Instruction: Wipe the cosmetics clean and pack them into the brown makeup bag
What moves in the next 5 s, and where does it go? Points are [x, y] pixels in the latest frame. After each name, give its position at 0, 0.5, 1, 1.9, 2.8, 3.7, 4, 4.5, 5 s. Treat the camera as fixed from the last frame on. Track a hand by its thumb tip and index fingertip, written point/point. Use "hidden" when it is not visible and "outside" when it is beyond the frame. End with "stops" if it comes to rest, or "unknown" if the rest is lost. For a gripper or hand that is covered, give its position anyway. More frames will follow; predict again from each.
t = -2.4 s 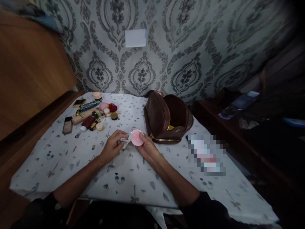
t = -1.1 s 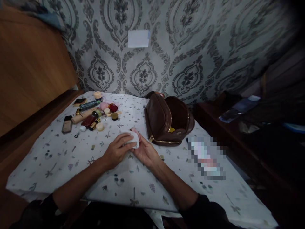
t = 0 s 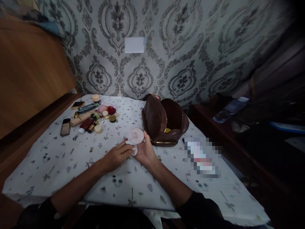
round pink cosmetic jar: [136, 136] [135, 136] [128, 140] [129, 136] [131, 133] [127, 143] [126, 144] stops
white wipe: [132, 148] [124, 142] [126, 143] [126, 148] [122, 150] [118, 143] [117, 144] [122, 137] [115, 142]
left hand: [129, 153]/[136, 152] [121, 140]/[125, 139] [122, 143]/[127, 142] [126, 145]/[128, 143] [126, 142]/[124, 143] [119, 139]/[121, 137] [119, 139]/[122, 137] [118, 138]/[125, 137] [118, 136]/[121, 134]
right hand: [142, 130]/[132, 135] [140, 131]/[133, 133] [131, 136]/[125, 138] [135, 134]/[130, 136] [135, 135]/[133, 133] [124, 152]/[127, 134] [122, 153]/[126, 137] [121, 157]/[127, 130] [121, 153]/[125, 137]

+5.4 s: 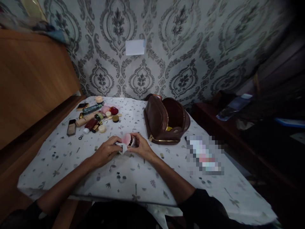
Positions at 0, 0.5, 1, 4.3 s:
white wipe: [123, 147] [122, 136] [120, 140] [123, 145]
left hand: [118, 148]/[123, 153] [119, 139]/[126, 138] [116, 142]/[119, 145] [123, 152]/[124, 146]
right hand: [126, 150]/[129, 136] [125, 153]/[128, 137] [126, 152]/[128, 135] [173, 91]/[168, 88]

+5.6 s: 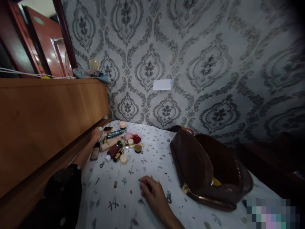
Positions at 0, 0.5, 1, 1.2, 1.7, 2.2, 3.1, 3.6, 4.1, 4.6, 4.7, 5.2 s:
white wipe: [101, 129] [105, 137] [112, 148] [116, 155] [122, 194] [124, 190] [131, 182] [148, 202] [135, 212] [125, 201] [125, 195] [120, 186]
square gold and black compact: [108, 128] [110, 128] [120, 143] [128, 154] [135, 195] [135, 196] [136, 196] [146, 204] [137, 193] [134, 192] stops
left hand: [102, 131]/[101, 132] [115, 131]/[108, 130] unknown
right hand: [141, 182]/[138, 184] [140, 182]/[138, 184] [141, 181]/[139, 179] [139, 185]/[145, 166] [138, 214]/[141, 175] [138, 215]/[142, 175] [141, 216]/[145, 172] [141, 214]/[149, 169] [141, 218]/[143, 174] [140, 215]/[140, 178] [139, 216]/[140, 179] [139, 215]/[143, 178]

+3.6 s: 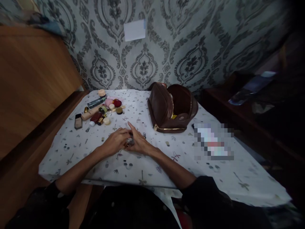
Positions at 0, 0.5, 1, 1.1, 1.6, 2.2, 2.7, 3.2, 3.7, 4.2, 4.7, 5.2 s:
white wipe: [129, 141] [120, 148] [111, 145] [110, 142] [107, 139] [126, 133] [107, 143] [110, 151] [123, 145] [108, 139] [108, 139] [114, 137]
square gold and black compact: [128, 142] [121, 139] [119, 139] [119, 139] [119, 139] [119, 142] [119, 139] [119, 139] [119, 136] [116, 142] [120, 138] [122, 138]
left hand: [127, 138]/[133, 140] [115, 151]/[123, 153] [108, 145]/[113, 147] [108, 141]/[112, 142] [111, 131]/[113, 130] [124, 129]/[129, 131] [110, 136]/[113, 134] [109, 149]/[112, 147] [119, 147]/[126, 143] [111, 131]/[110, 131] [110, 133]/[109, 132] [115, 135]/[117, 135]
right hand: [125, 149]/[128, 120] [126, 151]/[124, 126] [125, 150]/[122, 129] [125, 150]/[122, 129] [124, 150]/[125, 129] [124, 151]/[124, 135] [124, 150]/[122, 132] [122, 149]/[122, 128] [122, 150]/[123, 126] [121, 152]/[120, 132] [123, 144]/[123, 139] [124, 144]/[119, 136]

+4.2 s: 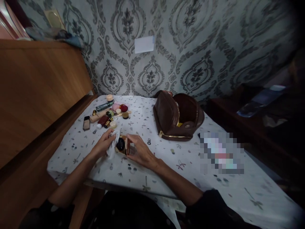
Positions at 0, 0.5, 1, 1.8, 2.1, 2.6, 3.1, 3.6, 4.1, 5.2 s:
white wipe: [114, 142] [115, 142] [121, 140] [122, 139] [123, 137] [128, 138] [125, 140] [124, 137] [134, 142] [140, 144]
square gold and black compact: [122, 144] [125, 142] [127, 142] [130, 144] [130, 144] [133, 144] [133, 142] [132, 144] [138, 149] hidden
left hand: [118, 134]/[116, 134] [117, 136]/[115, 135] [122, 138]/[123, 138] [122, 139]/[124, 140] [123, 138]/[125, 137] [127, 140]/[130, 137] [128, 142]/[127, 138] [123, 139]/[125, 135] [137, 151]/[137, 142] [138, 151]/[143, 143]
right hand: [126, 156]/[127, 135] [129, 147]/[128, 143] [130, 148]/[125, 139] [131, 146]/[130, 132] [133, 149]/[131, 145] [135, 146]/[131, 142] [135, 146]/[132, 143] [132, 151]/[130, 144] [135, 148]/[132, 144] [132, 152]/[132, 133]

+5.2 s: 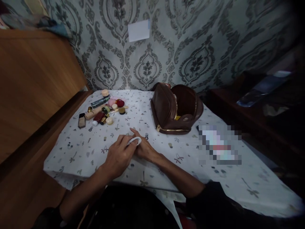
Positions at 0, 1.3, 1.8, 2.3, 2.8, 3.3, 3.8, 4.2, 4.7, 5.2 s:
white wipe: [136, 140] [137, 140] [122, 139] [123, 147] [132, 152] [116, 142] [121, 152] [121, 138] [131, 129] [129, 132]
square gold and black compact: hidden [136, 146] [131, 145] [131, 146] [129, 144] [128, 144] [131, 138] [133, 133] [134, 138] [137, 129]
left hand: [134, 147]/[139, 139] [134, 147]/[141, 144] [117, 143]/[123, 140] [117, 156]/[127, 147] [119, 158]/[133, 151] [115, 140]/[120, 136] [127, 140]/[129, 135] [120, 133]/[123, 130] [126, 132]/[134, 124] [125, 135]/[131, 127]
right hand: [129, 148]/[128, 129] [140, 129]/[137, 125] [133, 135]/[132, 130] [134, 156]/[125, 136] [132, 154]/[127, 131] [130, 155]/[126, 130] [142, 142]/[129, 127] [141, 138]/[133, 131] [136, 136]/[130, 128] [143, 122]/[136, 132]

